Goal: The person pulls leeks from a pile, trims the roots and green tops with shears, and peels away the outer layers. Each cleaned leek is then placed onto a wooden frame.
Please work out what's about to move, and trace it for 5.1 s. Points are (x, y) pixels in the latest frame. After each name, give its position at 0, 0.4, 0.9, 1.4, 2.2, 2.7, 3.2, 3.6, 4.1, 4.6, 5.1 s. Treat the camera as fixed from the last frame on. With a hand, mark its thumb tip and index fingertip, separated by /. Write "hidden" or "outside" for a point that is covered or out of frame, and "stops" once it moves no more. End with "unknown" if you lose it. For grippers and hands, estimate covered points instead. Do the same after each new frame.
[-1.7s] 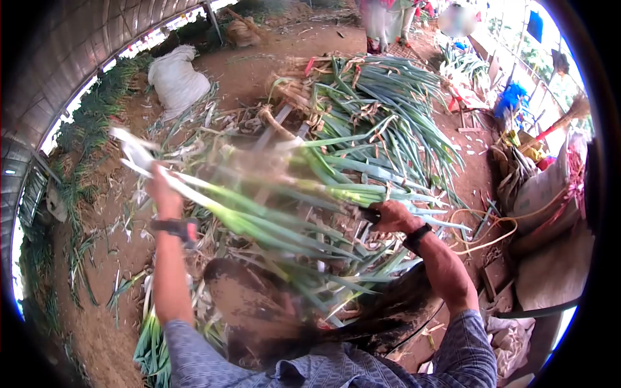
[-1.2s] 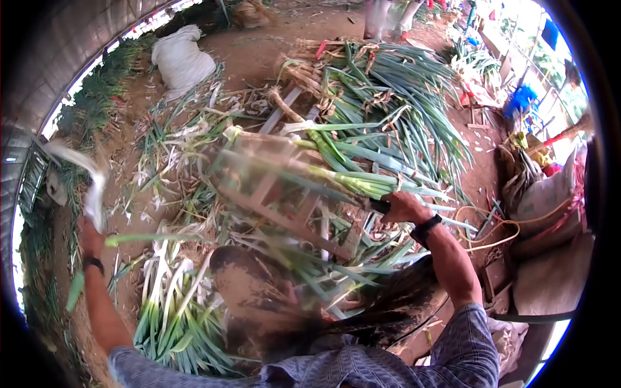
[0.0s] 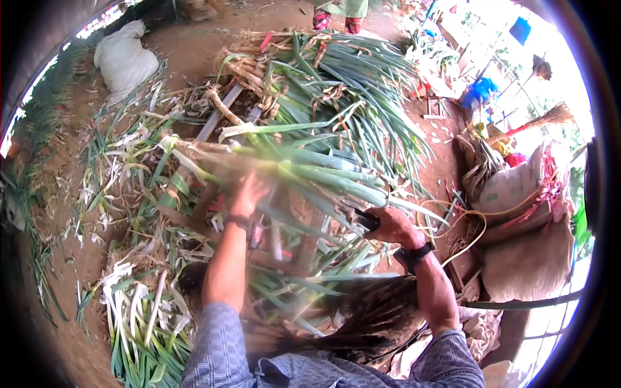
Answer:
black-handled shears: (365, 220) (362, 221) (360, 230) (357, 246) (331, 225) (315, 223) (308, 227) (313, 234) (301, 233) (307, 233) (326, 243)
long thick leek: (277, 169) (280, 172) (283, 196) (281, 219) (280, 209) (287, 222) (284, 230) (286, 236) (286, 240) (274, 244) (229, 207)
left hand: (251, 170)/(251, 171) (258, 161)/(259, 168) (264, 186)/(266, 190) (271, 216)/(269, 224) (248, 186)/(251, 190) (262, 203)/(264, 199) (266, 223)/(269, 217) (257, 216)/(258, 212) (251, 212)/(259, 212) (257, 217)/(260, 227) (191, 185)/(200, 187)
right hand: (367, 237)/(367, 217) (364, 238)/(363, 216) (368, 245)/(361, 225) (366, 259)/(360, 246) (334, 242)/(331, 220) (319, 234)/(315, 214) (307, 231)/(299, 219) (315, 247)/(309, 223) (307, 243)/(300, 224) (308, 248)/(300, 218) (329, 261)/(318, 238)

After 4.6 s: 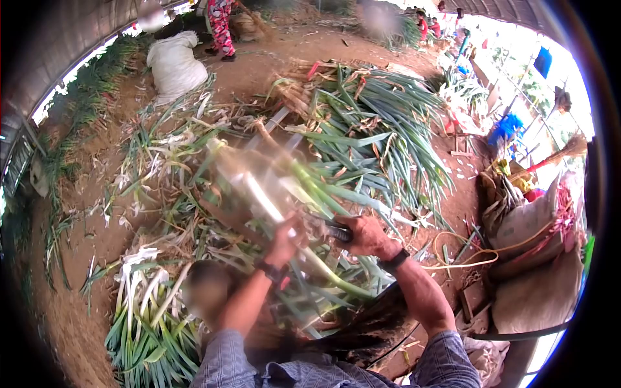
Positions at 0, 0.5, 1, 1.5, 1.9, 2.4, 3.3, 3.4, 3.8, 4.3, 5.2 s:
black-handled shears: (337, 232) (351, 243) (353, 245) (348, 245) (360, 225) (369, 223) (360, 244) (356, 241) (348, 231) (363, 246) (351, 233)
long thick leek: (303, 248) (267, 209) (157, 180) (98, 273) (138, 297) stops
leek with curved brownish stalk: (294, 166) (294, 166) (294, 166) (294, 166) (294, 166) (306, 174) (304, 223) (303, 225) (299, 222) (301, 223) (311, 237)
left hand: (296, 215)/(297, 224) (244, 180)/(251, 183) (136, 166)/(146, 169) (89, 237)/(90, 241) (224, 183)/(226, 186) (302, 163)/(301, 166) (298, 216)/(297, 216) (299, 218)/(298, 216) (297, 222)/(297, 219) (303, 229)/(305, 230) (310, 240)/(306, 242)
right hand: (336, 245)/(333, 219) (352, 258)/(345, 237) (355, 261)/(350, 243) (351, 260)/(347, 241) (360, 241)/(362, 225) (370, 235)/(370, 220) (364, 255)/(362, 240) (360, 254)/(359, 238) (352, 247)/(350, 231) (368, 260)/(368, 246) (353, 250)/(346, 232)

